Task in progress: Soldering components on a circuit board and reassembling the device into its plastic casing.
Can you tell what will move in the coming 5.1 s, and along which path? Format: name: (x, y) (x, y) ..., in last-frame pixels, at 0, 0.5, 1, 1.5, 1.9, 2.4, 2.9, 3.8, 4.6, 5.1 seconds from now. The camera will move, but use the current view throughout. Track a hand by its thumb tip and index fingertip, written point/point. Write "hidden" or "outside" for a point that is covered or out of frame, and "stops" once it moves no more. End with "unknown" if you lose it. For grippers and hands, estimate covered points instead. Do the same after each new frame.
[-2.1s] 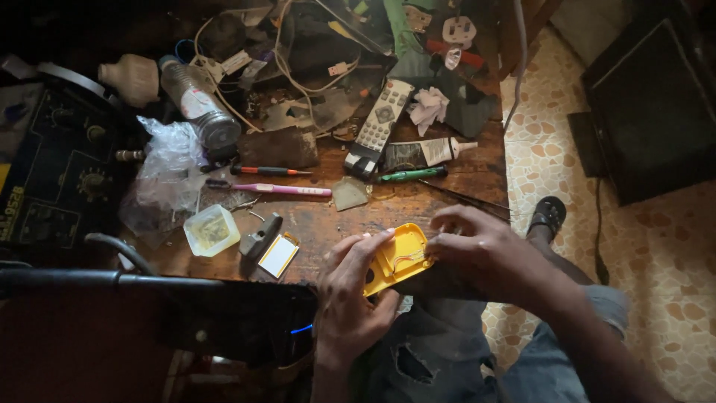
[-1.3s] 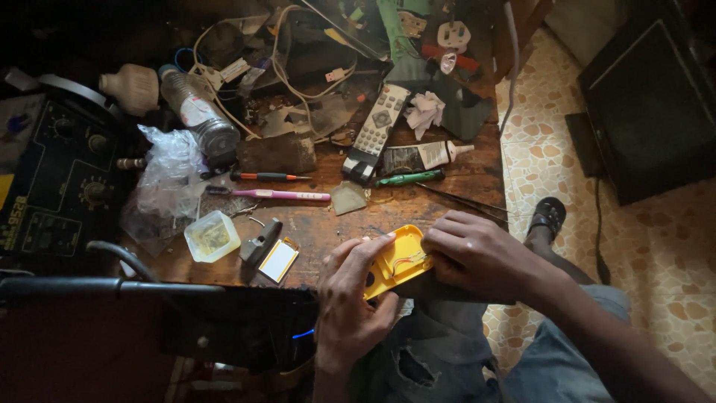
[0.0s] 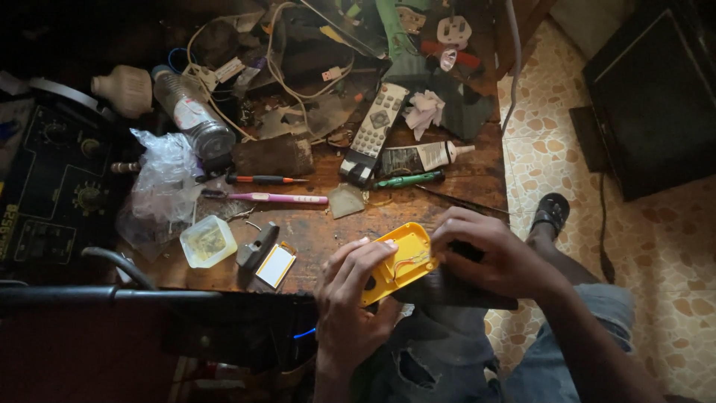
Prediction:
yellow plastic device casing: (398, 261) (403, 262) (381, 271) (377, 273) (379, 273) (382, 262) (382, 255) (385, 262) (366, 282) (386, 285)
left hand: (393, 290)/(393, 251) (389, 270)/(400, 263) (360, 276)/(340, 250) (358, 273)/(334, 254) (361, 275)/(337, 252) (369, 281)/(359, 283) (365, 271)/(362, 292) (380, 273)/(364, 262) (356, 275)/(330, 256) (392, 329)/(348, 254)
right hand: (435, 255)/(433, 255) (439, 259)/(429, 254) (424, 242)/(417, 256) (427, 247)/(411, 252) (429, 250)/(419, 262) (433, 246)/(418, 249) (423, 269)/(413, 263) (433, 248)/(431, 250) (419, 261)/(414, 261) (425, 249)/(418, 252)

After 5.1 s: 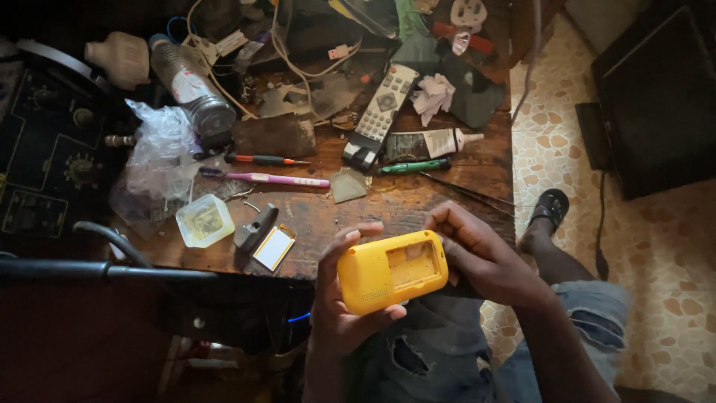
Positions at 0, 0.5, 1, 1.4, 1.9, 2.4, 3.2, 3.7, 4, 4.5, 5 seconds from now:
yellow plastic device casing: (393, 271) (390, 255) (372, 252) (370, 249) (374, 238) (374, 237) (374, 233) (375, 235) (376, 235) (374, 234) (370, 231)
left hand: (398, 316)/(356, 238) (386, 280)/(354, 231) (344, 252)/(353, 254) (342, 262)/(352, 249) (347, 260)/(359, 229) (351, 262)/(361, 249) (370, 282)/(371, 261) (386, 287)/(381, 276) (384, 288)/(380, 279) (383, 288)/(381, 279) (386, 279)/(381, 272)
right hand: (433, 236)/(425, 239) (443, 233)/(432, 237) (429, 252)/(422, 251) (423, 268)/(412, 268) (407, 293)/(414, 286) (405, 290)/(410, 286) (393, 301)/(392, 287) (398, 282)/(400, 279) (410, 272)/(415, 276) (393, 273)/(403, 273) (390, 279)/(395, 275)

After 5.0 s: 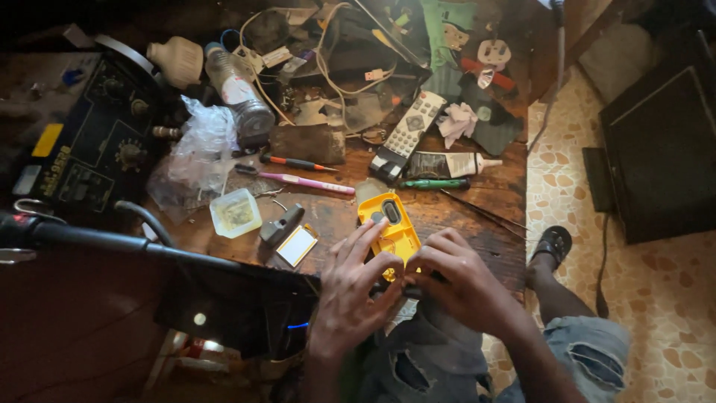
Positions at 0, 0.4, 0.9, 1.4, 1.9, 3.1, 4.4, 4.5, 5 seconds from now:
left hand: (402, 278)/(397, 271) (404, 274)/(398, 271) (409, 272)/(398, 250) (408, 273)/(400, 235) (407, 270)/(399, 234) (400, 275)/(386, 231) (403, 268)/(394, 264) stops

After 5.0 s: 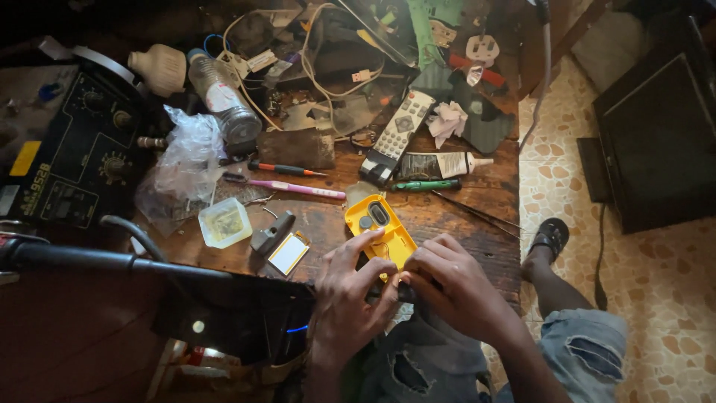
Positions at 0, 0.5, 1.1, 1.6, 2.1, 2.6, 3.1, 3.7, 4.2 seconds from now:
yellow plastic device casing: (381, 234) (380, 236) (377, 239) (377, 238) (378, 241) (374, 246) (380, 249) (381, 255) (374, 254)
right hand: (401, 276)/(410, 278) (402, 277)/(410, 277) (402, 279)/(409, 279) (400, 285)/(409, 286) (404, 286)/(413, 287) (403, 283)/(414, 284) (397, 294)/(412, 291) (400, 285)/(411, 287) (403, 278)/(407, 283)

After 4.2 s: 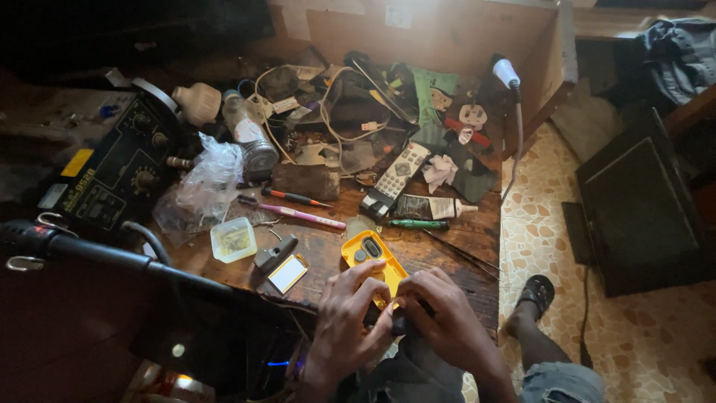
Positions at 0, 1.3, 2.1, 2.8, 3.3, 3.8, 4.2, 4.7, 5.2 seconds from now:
yellow plastic device casing: (375, 265) (380, 270) (263, 91) (275, 105) stops
long green plastic casing with wires: (424, 96) (424, 96) (424, 96) (424, 96) (425, 99) (426, 102) (408, 56) (361, 202) (354, 268)
small round silver LED reflector: (465, 135) (465, 135) (465, 135) (465, 135) (465, 135) (458, 116) (452, 99) (426, 230) (414, 280)
left hand: (392, 305)/(386, 298) (392, 304)/(388, 303) (284, 103)/(279, 97) (409, 123)/(424, 117) (434, 132)/(435, 123) (448, 102)/(440, 96) (424, 91)/(445, 60) (396, 241)/(402, 200) (393, 297)/(395, 257)
right hand: (396, 298)/(399, 303) (396, 316)/(397, 283) (406, 311)/(404, 284) (431, 319)/(414, 306) (425, 311)/(413, 304) (428, 315)/(413, 304) (425, 306)/(418, 297) (440, 293)/(432, 290) (433, 286)/(435, 258)

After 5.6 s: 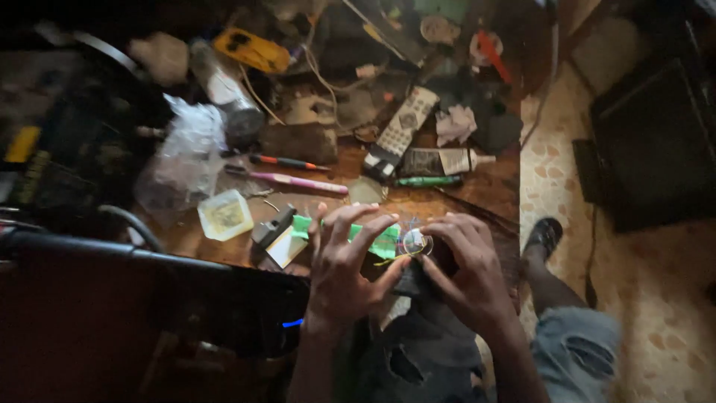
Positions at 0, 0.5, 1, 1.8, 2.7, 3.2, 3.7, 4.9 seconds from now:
long green plastic casing with wires: (347, 235) (345, 232) (352, 237) (349, 232) (352, 235) (352, 235) (352, 235) (374, 230)
small round silver LED reflector: (416, 243) (426, 242) (427, 249) (423, 245) (421, 243) (423, 261) (441, 263) (427, 274)
left hand: (408, 257)/(395, 219) (333, 243)/(343, 221) (368, 249)/(371, 225) (377, 243)/(373, 244) (404, 274)/(402, 277) (447, 356)/(452, 352) (344, 261)/(348, 253) (390, 254)/(378, 234)
right hand: (420, 256)/(422, 235) (423, 252)/(439, 241) (416, 260)/(433, 230) (422, 256)/(424, 234) (427, 253)/(429, 235) (428, 259)/(433, 247) (434, 256)/(447, 256) (421, 261)/(426, 261)

